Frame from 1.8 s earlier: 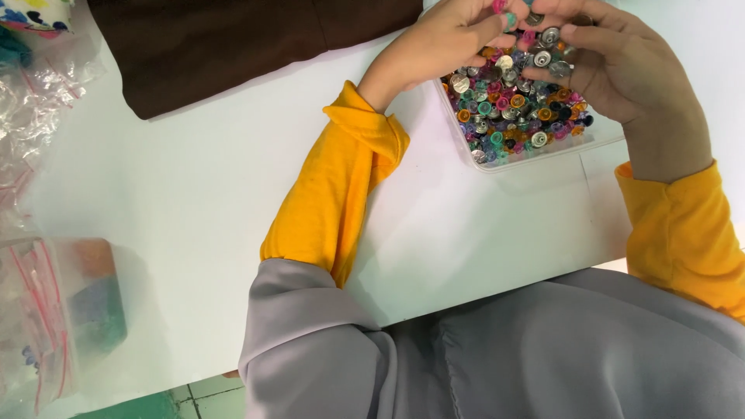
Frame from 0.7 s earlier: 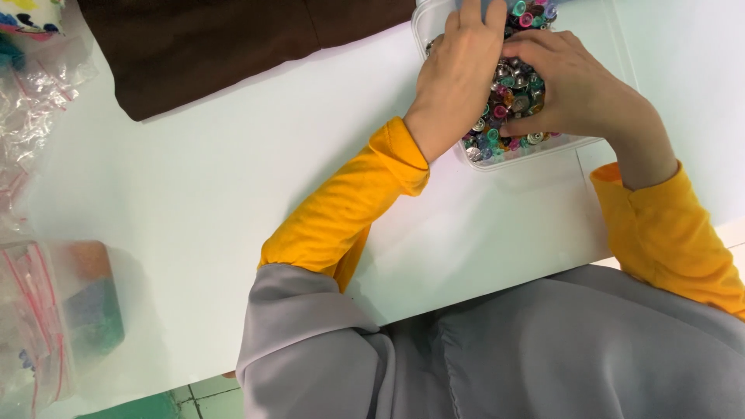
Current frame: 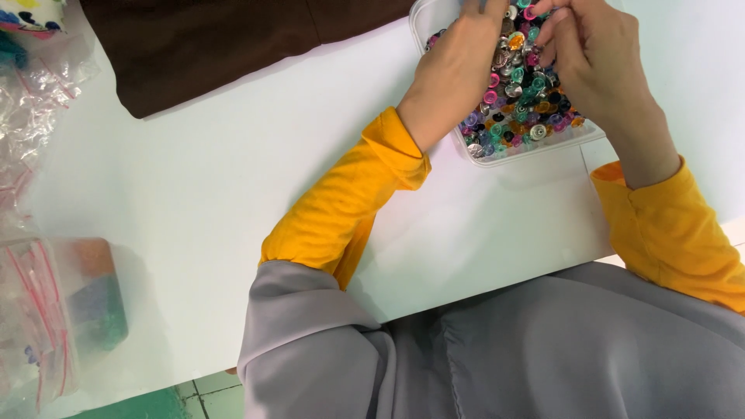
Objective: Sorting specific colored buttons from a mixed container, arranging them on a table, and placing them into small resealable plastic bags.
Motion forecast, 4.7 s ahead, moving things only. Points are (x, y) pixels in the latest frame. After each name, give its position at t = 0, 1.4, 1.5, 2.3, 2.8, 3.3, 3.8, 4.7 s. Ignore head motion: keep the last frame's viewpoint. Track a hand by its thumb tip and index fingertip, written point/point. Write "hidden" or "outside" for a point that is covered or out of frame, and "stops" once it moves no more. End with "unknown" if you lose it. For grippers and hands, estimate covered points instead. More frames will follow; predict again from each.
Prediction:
black round button: hidden hidden hidden (510, 19) (331, 109) (294, 117) (307, 119) (307, 119)
black round button: hidden hidden hidden (530, 29) (367, 185) (331, 112) (333, 106) (336, 106)
left hand: (457, 56)/outside (457, 75)/(477, 70) (480, 56)/(486, 58) (512, 30)/(522, 4) (334, 112)/(328, 112) (299, 128)/(302, 108) (302, 128)/(302, 108) (506, 102)/(525, 81)
right hand: (569, 11)/(535, 13) (519, 65)/(515, 48) (536, 43)/(524, 28) (524, 41)/(533, 20) (371, 191)/(360, 186) (335, 121)/(326, 106) (337, 117)/(324, 100) (582, 97)/(551, 88)

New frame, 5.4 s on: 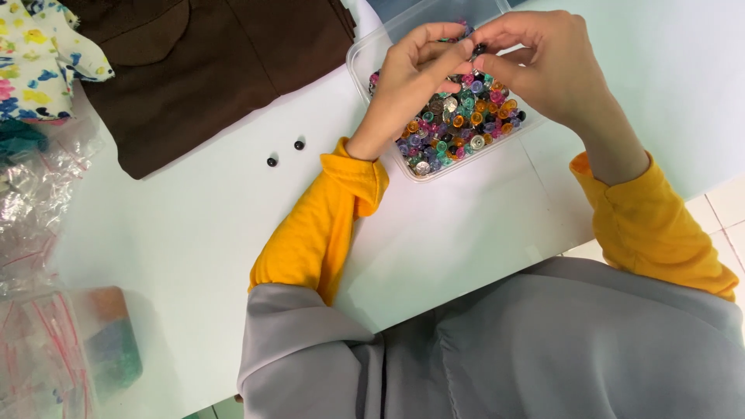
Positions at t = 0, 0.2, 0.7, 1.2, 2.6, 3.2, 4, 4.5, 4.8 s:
black round button: hidden hidden (295, 107) hidden (215, 192) stops
black round button: (480, 49) (441, 66) (332, 114) (241, 184) stops
left hand: (469, 47)/(467, 31) (467, 50)/(462, 28) (286, 114)/(286, 106) (203, 192)/(205, 182) (354, 168)/(350, 145) (422, 95)/(434, 45) (432, 49)/(451, 25) (445, 42)/(444, 20) (451, 47)/(443, 37)
right hand: (478, 59)/(468, 49) (465, 51)/(451, 32) (333, 115)/(314, 105) (240, 184)/(231, 188) (467, 51)/(448, 31) (468, 87)/(442, 41) (472, 34)/(451, 19) (471, 30)/(460, 23) (471, 33)/(464, 28)

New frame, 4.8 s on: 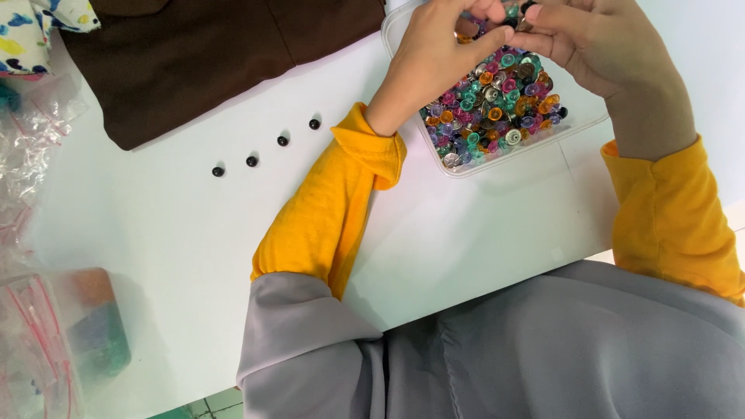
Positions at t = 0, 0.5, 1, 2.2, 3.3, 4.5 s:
black round button: (527, 8) (518, 13) (427, 46) (324, 117) (318, 131) (327, 129)
left hand: (506, 28)/(499, 16) (494, 35)/(465, 45) (366, 63)/(370, 33) (295, 153)/(274, 135) (301, 141)/(278, 126) (457, 59)/(464, 57)
right hand: (528, 13)/(520, 7) (512, 24)/(491, 26) (411, 62)/(407, 47) (318, 135)/(310, 114) (315, 153)/(304, 130) (510, 61)/(508, 42)

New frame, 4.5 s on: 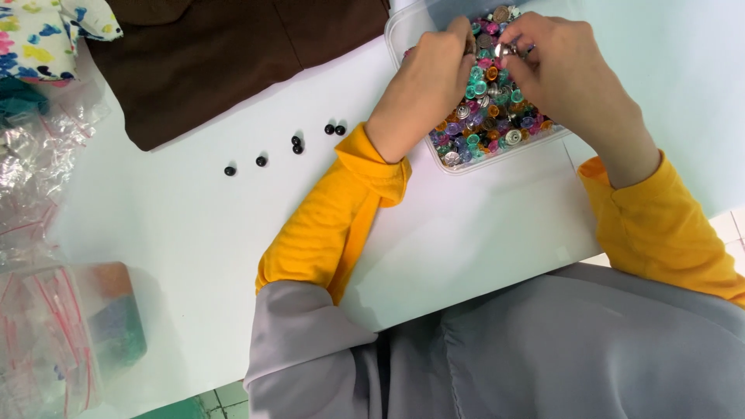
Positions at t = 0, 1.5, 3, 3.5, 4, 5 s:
black round button: hidden hidden hidden hidden (410, 70) (228, 170)
black round button: hidden hidden (498, 41) hidden hidden (256, 162)
left hand: (455, 59)/(462, 57) (449, 78)/(450, 92) (447, 75)/(456, 94) (477, 63)/(488, 79) (407, 78)/(406, 66) (241, 190)/(212, 176)
right hand: (508, 60)/(505, 42) (504, 81)/(501, 69) (509, 40)/(499, 35) (504, 20)/(499, 18) unknown

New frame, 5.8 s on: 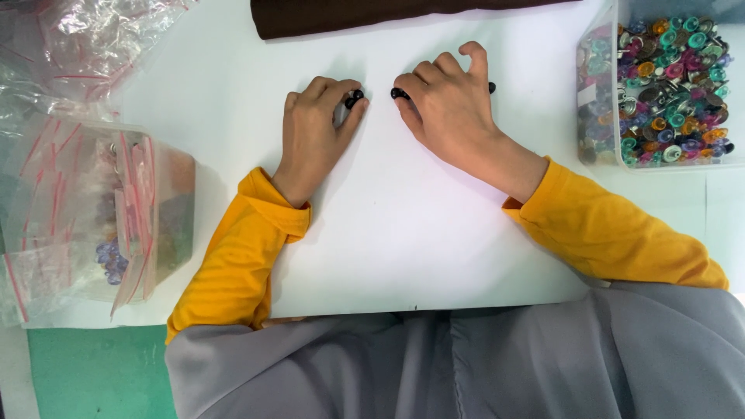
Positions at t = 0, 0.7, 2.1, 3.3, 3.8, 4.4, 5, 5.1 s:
black round button: hidden hidden hidden hidden hidden hidden (711, 54) (718, 30)
left hand: (362, 102)/(359, 87) (367, 94)/(350, 72) (625, 102)/(647, 85) (604, 85)/(619, 106) (608, 85)/(624, 98) (673, 71)/(670, 89) (723, 41)/(730, 53) (727, 1)/(681, 6)
right hand: (401, 93)/(405, 89) (513, 36)/(515, 25) (670, 106)/(671, 87) (719, 128)/(689, 131) (699, 124)/(694, 134) (685, 123)/(674, 128) (704, 73)/(727, 64) (718, 44)/(733, 39)

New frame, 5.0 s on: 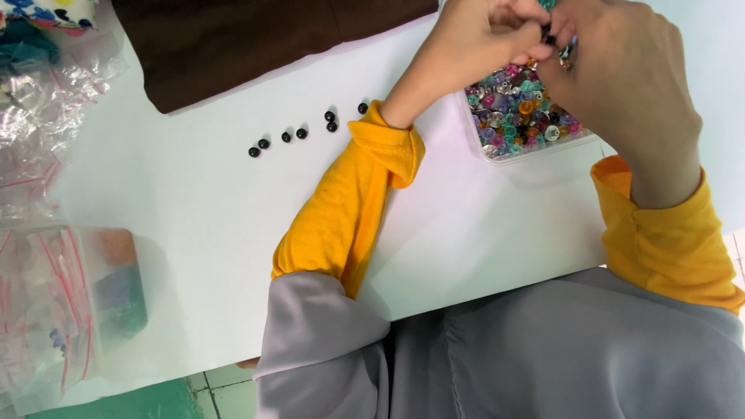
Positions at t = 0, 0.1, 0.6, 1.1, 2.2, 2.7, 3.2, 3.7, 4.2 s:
black round button: (548, 37) (529, 20) (277, 117) (224, 156) (220, 158) (203, 167) (183, 178) stops
small clear zip bag with red seal: hidden hidden hidden hidden hidden (174, 169) (172, 153) (195, 172) (175, 164)
left hand: (529, 33)/(539, 41) (497, 5)/(463, 17) (188, 132)/(192, 114) (215, 170)/(210, 163) unknown
right hand: (547, 56)/(562, 43) (532, 33)/(542, 27) (288, 120)/(278, 112) (228, 158)/(224, 155) (208, 152)/(208, 146) (193, 180)/(146, 133) (191, 130)/(199, 132) (192, 152)/(193, 155) (186, 154)/(190, 155)

